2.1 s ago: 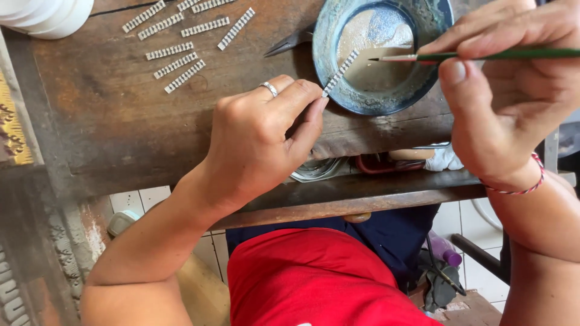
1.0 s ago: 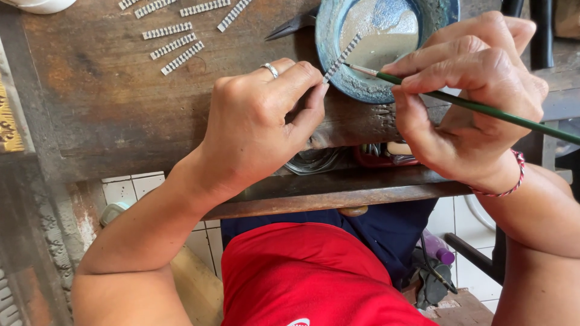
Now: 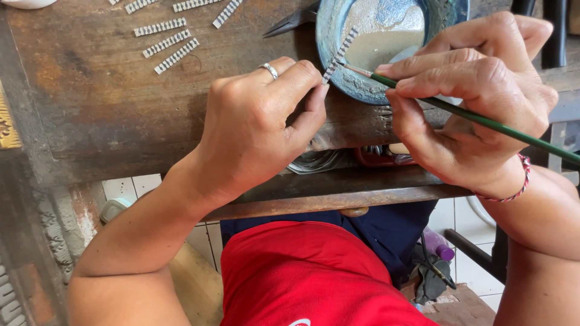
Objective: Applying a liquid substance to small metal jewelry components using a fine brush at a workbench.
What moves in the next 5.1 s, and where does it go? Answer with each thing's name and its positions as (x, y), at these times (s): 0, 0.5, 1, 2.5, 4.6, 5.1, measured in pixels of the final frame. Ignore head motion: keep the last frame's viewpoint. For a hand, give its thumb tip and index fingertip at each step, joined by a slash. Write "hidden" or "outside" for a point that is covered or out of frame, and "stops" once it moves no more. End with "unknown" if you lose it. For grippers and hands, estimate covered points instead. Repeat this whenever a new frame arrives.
left hand: (311, 81)/(307, 95) (311, 79)/(306, 96) (311, 81)/(307, 95) (307, 79)/(307, 93) (318, 76)/(318, 87) (318, 76)/(318, 87)

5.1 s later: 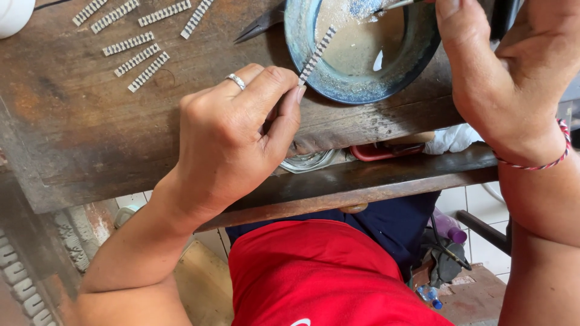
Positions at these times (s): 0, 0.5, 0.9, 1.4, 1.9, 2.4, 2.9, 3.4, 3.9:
small silver link strip: (317, 54) (312, 52) (303, 50) (306, 54) stops
fine green-handled brush: hidden outside (450, 85) (444, 96) stops
left hand: (288, 84)/(291, 95) (287, 83)/(287, 96) (278, 84)/(277, 100) stops

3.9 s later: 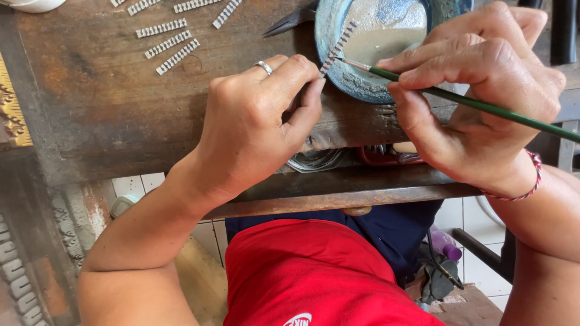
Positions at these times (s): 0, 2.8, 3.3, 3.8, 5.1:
fine green-handled brush: (464, 101) (454, 21) (470, 26) (489, 32) (464, 108)
right hand: (399, 69)/(412, 84) (481, 17)/(469, 26) unknown

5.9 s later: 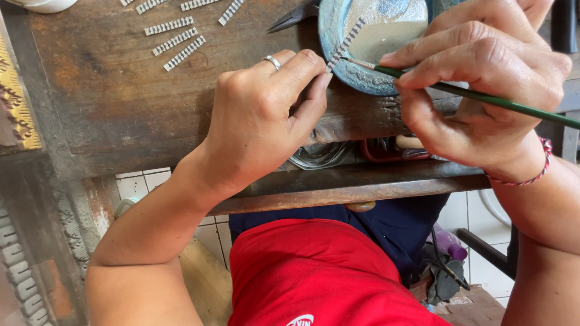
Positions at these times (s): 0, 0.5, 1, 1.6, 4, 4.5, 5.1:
fine green-handled brush: (465, 92) (464, 91) (465, 93) (465, 94) hidden outside (491, 1)

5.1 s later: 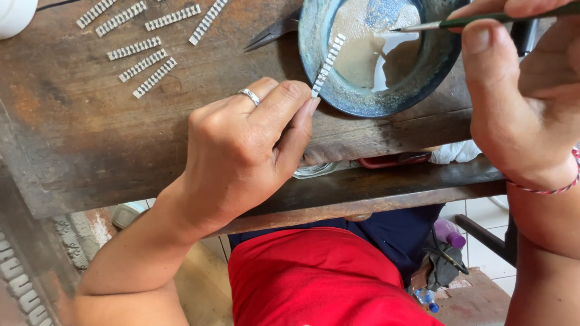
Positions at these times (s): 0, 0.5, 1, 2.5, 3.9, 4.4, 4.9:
small silver link strip: (328, 65) (325, 68) (320, 74) (330, 76) stops
fine green-handled brush: (489, 19) (466, 128) (447, 121) (467, 139) (464, 155) stops
left hand: (305, 96)/(303, 108) (301, 98)/(301, 109) (300, 102)/(289, 120) (297, 106)/(300, 118) (304, 105)/(302, 121) stops
right hand: (478, 22)/(505, 17) (411, 116)/(422, 122) (411, 113)/(425, 117) (397, 111)/(414, 122) (387, 119)/(389, 128) stops

